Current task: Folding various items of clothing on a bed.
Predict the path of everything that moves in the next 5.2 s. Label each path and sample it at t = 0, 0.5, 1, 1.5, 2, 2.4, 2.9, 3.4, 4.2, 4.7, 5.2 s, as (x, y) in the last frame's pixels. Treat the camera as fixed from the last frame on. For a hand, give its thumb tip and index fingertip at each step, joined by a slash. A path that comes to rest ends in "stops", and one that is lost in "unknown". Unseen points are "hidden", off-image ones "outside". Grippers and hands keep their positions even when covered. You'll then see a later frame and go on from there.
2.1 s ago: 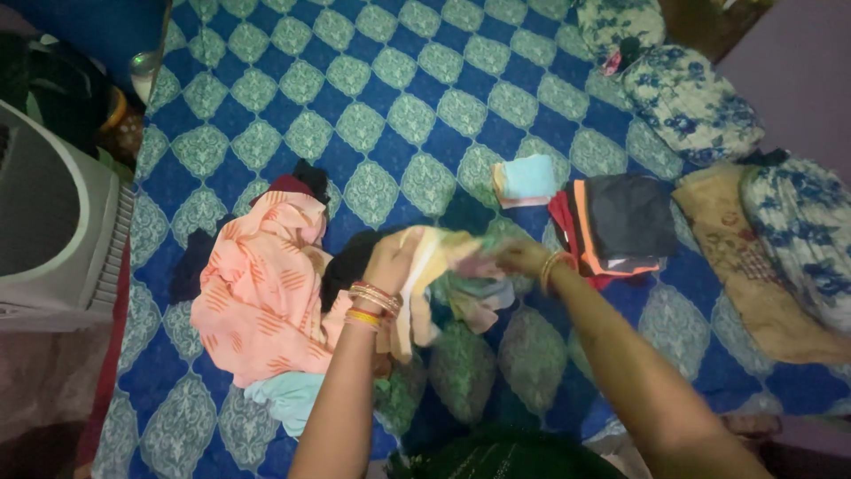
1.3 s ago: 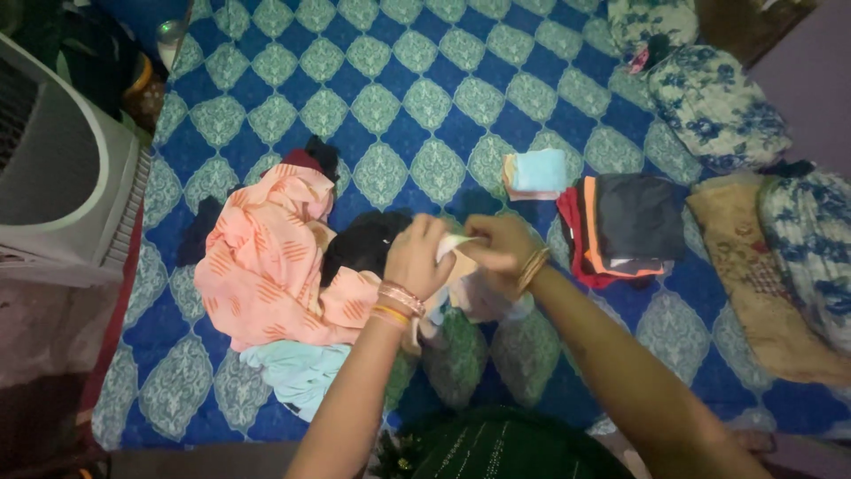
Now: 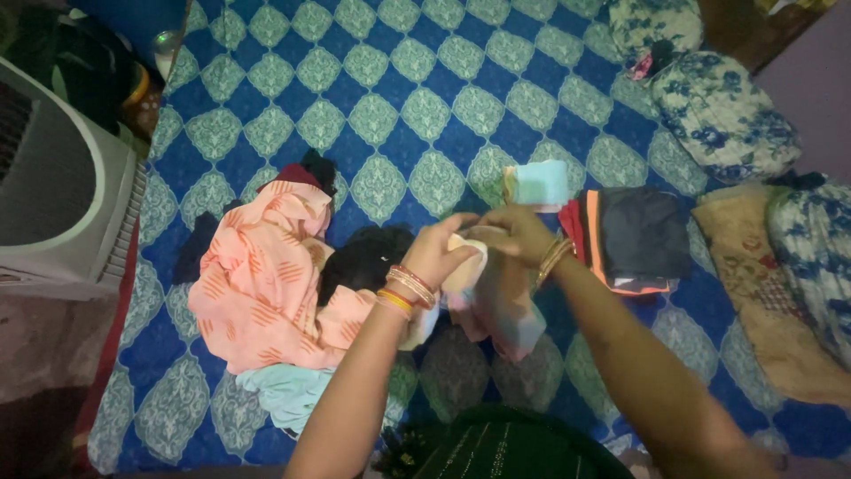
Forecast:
pastel striped towel: (481, 286) (471, 276) (440, 273) (464, 292) (436, 257) (443, 243) (465, 273) (465, 274) (464, 285) (468, 281) (474, 279)
left hand: (476, 250)/(473, 217) (420, 229)/(416, 216) (339, 203)/(336, 200) (456, 255)/(459, 240) (335, 185)/(331, 177) (309, 170)/(305, 165) (463, 251)/(466, 209) (424, 237)/(426, 224) (459, 262)/(465, 248) (440, 261)/(444, 251) (446, 267)/(447, 258)
right hand: (478, 236)/(476, 237) (504, 247)/(510, 256) (530, 246)/(531, 252) (471, 246)/(473, 246) (513, 243)/(520, 251) (532, 220)/(541, 223) (481, 233)/(472, 226) (517, 232)/(516, 229) (479, 267)/(478, 251) (519, 251)/(513, 249) (561, 228)/(558, 222)

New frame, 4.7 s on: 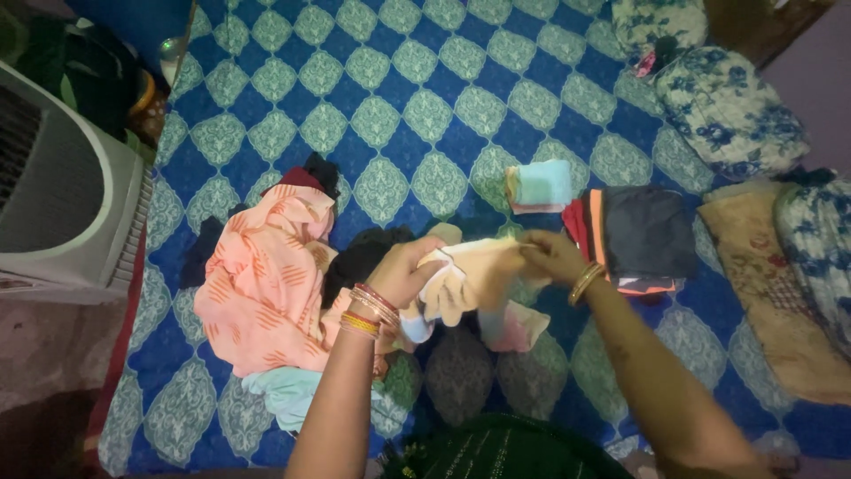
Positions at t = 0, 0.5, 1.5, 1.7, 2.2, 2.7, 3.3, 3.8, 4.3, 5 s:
pastel striped towel: (472, 282) (477, 280) (471, 288) (471, 291) (463, 296) (462, 253) (455, 260) (464, 269) (457, 270) (448, 274)
left hand: (443, 263)/(446, 253) (449, 268)/(450, 260) (430, 268)/(450, 261) (448, 271)/(470, 246) (460, 283)/(468, 267) (369, 212)/(372, 202) (390, 222)/(390, 209) (448, 243)/(452, 230) (430, 253)/(438, 240) (397, 247)/(399, 234)
right hand: (523, 251)/(516, 250) (564, 228)/(562, 222) (486, 282)/(484, 268) (479, 294)/(473, 277) (496, 314)/(479, 297) (577, 234)/(566, 219) (540, 278)/(535, 261) (470, 307)/(480, 297) (500, 294)/(515, 256) (505, 312)/(501, 297)

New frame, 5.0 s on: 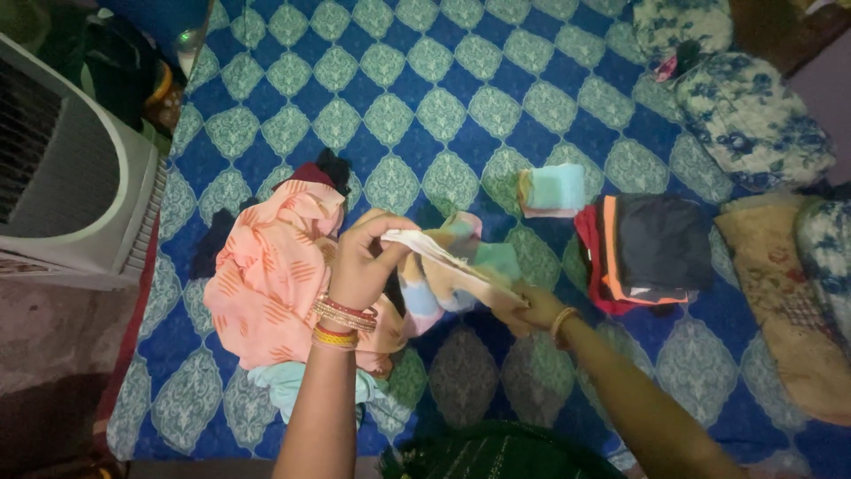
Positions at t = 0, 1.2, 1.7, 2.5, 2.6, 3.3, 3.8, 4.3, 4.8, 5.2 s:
pastel striped towel: (459, 273) (457, 286) (449, 277) (457, 268) (458, 268) (452, 259) (469, 255) (497, 243) (523, 277) (488, 306)
left hand: (410, 243)/(412, 230) (393, 235)/(396, 223) (356, 235)/(356, 221) (487, 289)/(486, 268) (480, 283)/(479, 275) (388, 224)/(389, 218) (422, 270)/(413, 273) (427, 209)/(425, 205) (502, 314)/(495, 312) (484, 277)/(488, 267)
right hand: (514, 313)/(509, 297) (507, 342)/(498, 326) (532, 304)/(535, 295) (484, 286)/(483, 273) (486, 281)/(491, 258) (542, 269)/(544, 242) (609, 188)/(622, 178) (629, 171)/(628, 159) (586, 212)/(587, 209) (499, 270)/(494, 266)

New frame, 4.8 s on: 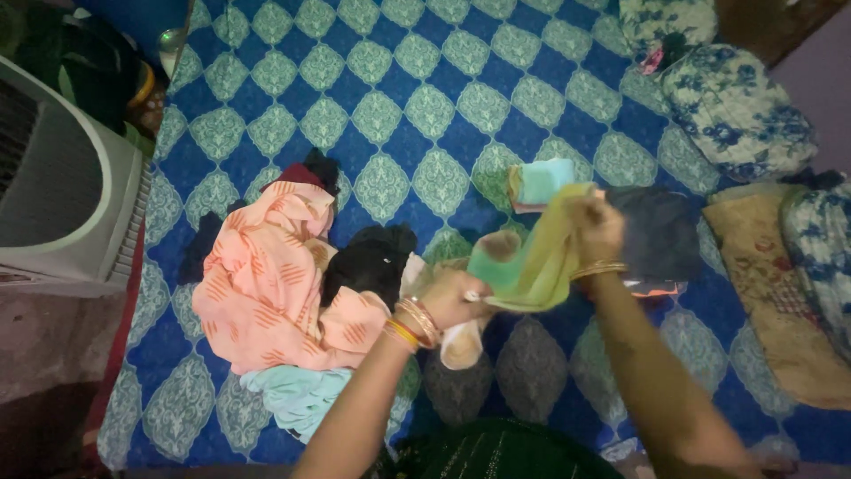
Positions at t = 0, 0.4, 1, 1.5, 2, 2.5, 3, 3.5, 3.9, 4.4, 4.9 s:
pastel striped towel: (512, 273) (478, 303) (478, 295) (474, 290) (452, 279) (473, 259) (480, 240) (484, 220) (504, 176) (477, 269) (488, 296)
left hand: (492, 311)/(485, 308) (473, 274)/(477, 264) (461, 271)/(472, 236) (459, 258)/(467, 248) (374, 231)/(371, 219) (371, 221)/(373, 212) (371, 212)/(371, 201) (387, 175)/(382, 168) (392, 180)/(387, 167) (415, 321)/(418, 308) (421, 364)/(422, 347)
right hand: (573, 207)/(574, 203) (488, 267)/(483, 262) (486, 272)/(485, 275) (486, 278)/(485, 251) (553, 283)/(542, 271) (594, 197)/(587, 189) (625, 176)/(613, 181) (604, 148)/(592, 140) (628, 169)/(630, 138) (571, 332)/(568, 331) (590, 378)/(595, 369)

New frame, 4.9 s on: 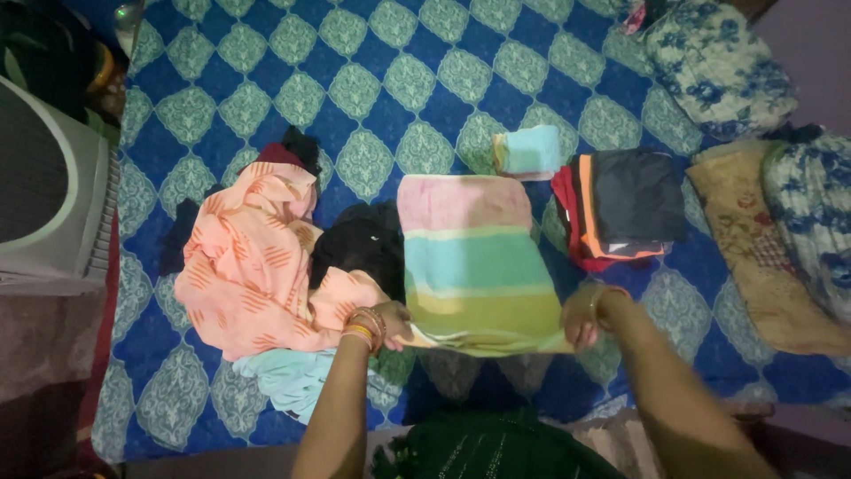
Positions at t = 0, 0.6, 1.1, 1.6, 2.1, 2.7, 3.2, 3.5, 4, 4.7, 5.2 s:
pastel striped towel: (475, 266) (471, 242) (471, 225) (461, 237) (460, 237) (490, 230) (491, 230) (489, 226) (490, 217) stops
left hand: (410, 336)/(411, 320) (407, 285)/(405, 275) (405, 207)/(394, 173) (419, 305)/(402, 301) (429, 259)/(418, 252) (515, 296)/(519, 281) (468, 279)/(482, 257) (463, 273)/(481, 255) (472, 241)/(471, 226) (465, 189)/(450, 194) (459, 192)/(444, 198)
right hand: (577, 341)/(582, 333) (551, 280)/(548, 273) (531, 205)/(545, 172) (528, 284)/(548, 270) (525, 278)/(523, 276) (527, 272)/(524, 271) (520, 283)/(539, 249) (543, 263)/(531, 240) (513, 244)/(503, 229) (516, 218)/(514, 219) (524, 203)/(533, 218)

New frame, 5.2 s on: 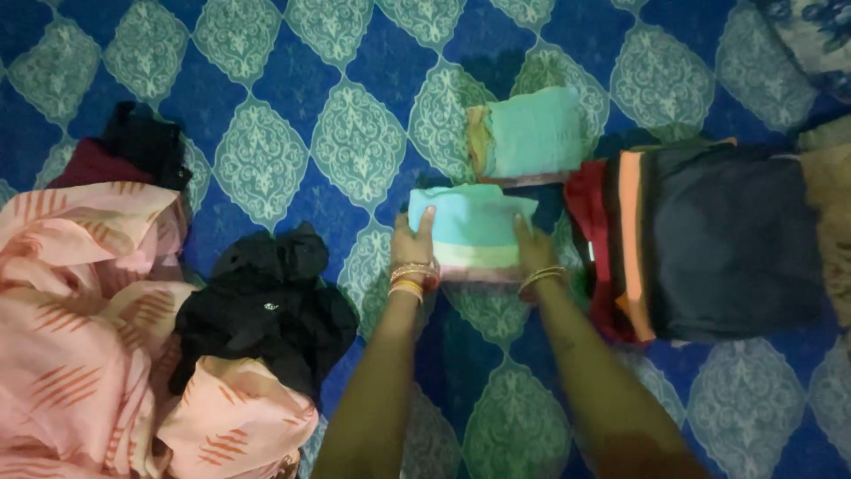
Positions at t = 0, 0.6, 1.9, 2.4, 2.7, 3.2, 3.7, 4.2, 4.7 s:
pastel striped towel: (472, 236) (533, 130) (522, 139) stops
small black garment: (263, 323) hidden (271, 311) (337, 315) (346, 318) (416, 340) (460, 393) (390, 399) (382, 437)
left hand: (433, 212)/(415, 217) (492, 115)/(463, 89) (297, 280)/(260, 254) (361, 275)/(363, 267) (344, 250)/(347, 239) (395, 303)/(366, 266) (449, 356)/(454, 332) (409, 244)/(384, 230) (410, 266)/(392, 224)
right hand: (515, 218)/(524, 232) (534, 141)/(562, 93) (448, 220)/(454, 177) (361, 330)/(367, 274) (387, 279)/(388, 278) (449, 240)/(428, 243) (492, 212)/(477, 206) (446, 264)/(432, 239) (429, 228)/(415, 220)

